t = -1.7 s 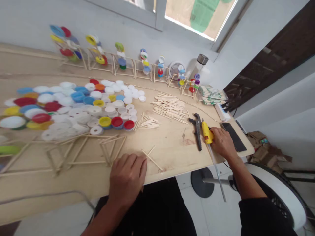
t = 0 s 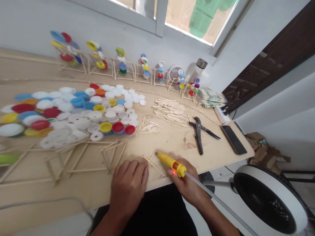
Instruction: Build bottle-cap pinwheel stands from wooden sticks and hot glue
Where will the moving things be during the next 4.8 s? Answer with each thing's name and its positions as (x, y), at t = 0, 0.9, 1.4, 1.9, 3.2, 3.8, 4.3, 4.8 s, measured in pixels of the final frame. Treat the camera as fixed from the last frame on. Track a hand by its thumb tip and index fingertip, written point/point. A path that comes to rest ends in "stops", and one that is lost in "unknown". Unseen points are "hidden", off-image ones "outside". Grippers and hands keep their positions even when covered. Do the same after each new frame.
yellow hot glue gun: (172, 164) (172, 163) (185, 156) (186, 158) (207, 136) stops
wooden stick: (154, 167) (154, 167) (154, 167) (154, 167) (154, 167) (158, 160) (161, 159) (161, 160)
right hand: (170, 171)/(175, 174) (170, 170)/(174, 173) (182, 164)/(184, 169) (185, 167)/(182, 168) (211, 151)/(207, 145) (163, 164)/(163, 169) (165, 162)/(165, 168) (166, 164)/(166, 168)

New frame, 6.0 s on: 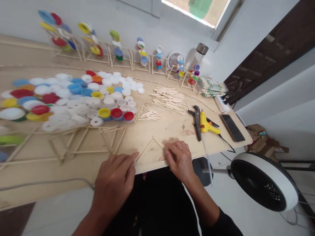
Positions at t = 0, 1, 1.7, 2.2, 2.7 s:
left hand: (132, 163)/(140, 155) (135, 166)/(139, 161) (136, 165)/(139, 163) (134, 158)/(139, 158) (134, 158)/(138, 157)
right hand: (168, 150)/(163, 146) (173, 154)/(169, 152) (177, 152)/(171, 150) (177, 114)/(174, 114) (179, 116)/(177, 117)

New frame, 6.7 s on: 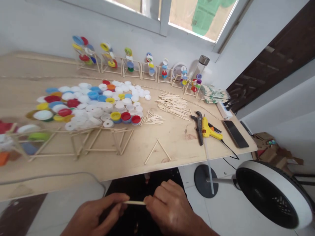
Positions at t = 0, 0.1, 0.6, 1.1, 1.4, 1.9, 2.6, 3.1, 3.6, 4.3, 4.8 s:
wooden stick: (135, 203) (134, 203) (141, 196) (141, 196) (140, 206) (159, 166) (154, 160) (159, 158) stops
left hand: (125, 204)/(127, 204) (125, 204)/(127, 206) (119, 200)/(122, 199) (130, 199)/(133, 203) (130, 214)/(126, 229) (125, 196)/(125, 196) (145, 165)/(146, 163) (144, 164)/(145, 164) (144, 164)/(146, 164) (142, 165)/(145, 162) (133, 175)/(137, 172)
right hand: (151, 202)/(149, 207) (150, 203)/(148, 207) (157, 199)/(153, 201) (158, 198)/(152, 194) (156, 201)/(154, 200) (173, 170)/(167, 169) (165, 160)/(162, 159) (173, 161)/(170, 157) (175, 160)/(171, 158) (174, 160)/(171, 159) (177, 161)/(173, 158)

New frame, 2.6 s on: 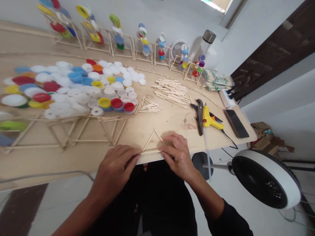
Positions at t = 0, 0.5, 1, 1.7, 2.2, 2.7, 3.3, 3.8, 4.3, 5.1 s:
wooden stick: (148, 141) (148, 141) (148, 141) (148, 141) (148, 141) (148, 141) (145, 147) (142, 154) (146, 136) (145, 143)
wooden stick: (151, 152) (156, 150) (157, 150) (157, 151) (157, 152) (157, 152) (157, 152) (157, 152) (159, 152) (136, 162)
left hand: (140, 157)/(142, 155) (140, 156)/(141, 156) (140, 155)/(142, 155) (138, 157)/(141, 154) (127, 168)/(132, 164) (124, 175)/(129, 169) (159, 136)/(163, 139) (157, 134)/(156, 139) (152, 149)/(153, 151) (141, 159)/(142, 159)
right hand: (163, 151)/(159, 151) (171, 152)/(168, 149) (173, 151)/(169, 149) (172, 151)/(170, 150) (175, 152)/(171, 150) (186, 156)/(180, 155) (186, 159)/(181, 157) (186, 158)/(181, 156) (183, 152)/(177, 150) (212, 126)/(210, 117)

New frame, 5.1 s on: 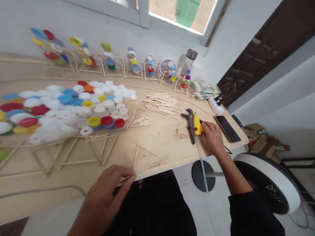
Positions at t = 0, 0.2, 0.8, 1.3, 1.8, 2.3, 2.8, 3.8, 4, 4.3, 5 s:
yellow hot glue gun: (198, 125) (198, 124) (210, 117) (210, 136) (198, 148) (197, 150) (188, 156) (181, 170) stops
wooden stick: (136, 158) (136, 158) (136, 158) (140, 158) (143, 158) (147, 157) (151, 156) stops
wooden stick: (149, 151) (149, 151) (149, 151) (149, 149) (150, 147) (150, 145) (148, 145) stops
wooden stick: (125, 180) (125, 162) (126, 174) (154, 168) stops
left hand: (131, 176)/(133, 175) (117, 172)/(120, 162) (119, 173)/(129, 167) unknown
right hand: (204, 133)/(201, 124) (204, 132)/(200, 125) (207, 126)/(209, 120) (205, 144)/(202, 141) (193, 157)/(189, 151) (192, 160)/(187, 153) (184, 164)/(183, 163) (178, 178)/(186, 182) stops

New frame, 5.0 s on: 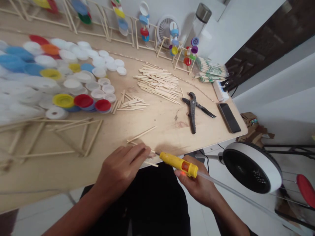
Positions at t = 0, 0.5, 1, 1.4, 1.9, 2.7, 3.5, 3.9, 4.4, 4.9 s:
yellow hot glue gun: (179, 164) (181, 165) (181, 165) (183, 163) (192, 147) (173, 138) (173, 138) (172, 138) (173, 137) (178, 135)
wooden stick: (145, 148) (145, 149) (145, 149) (146, 149) (148, 150) (145, 141) stops
wooden stick: (142, 134) (141, 135) (141, 134) (142, 134) (142, 135) (147, 130) stops
left hand: (141, 157)/(150, 152) (141, 156)/(150, 152) (141, 156)/(150, 152) (141, 156)/(150, 152) (139, 154)/(148, 148) (142, 136)/(146, 135) stops
right hand: (176, 171)/(185, 176) (178, 172)/(186, 176) (178, 171)/(187, 176) (180, 170)/(190, 175) (186, 154)/(190, 157) (172, 143)/(177, 147) (171, 143)/(177, 147) (172, 142)/(176, 147) (172, 142)/(178, 148) (176, 142)/(183, 147)

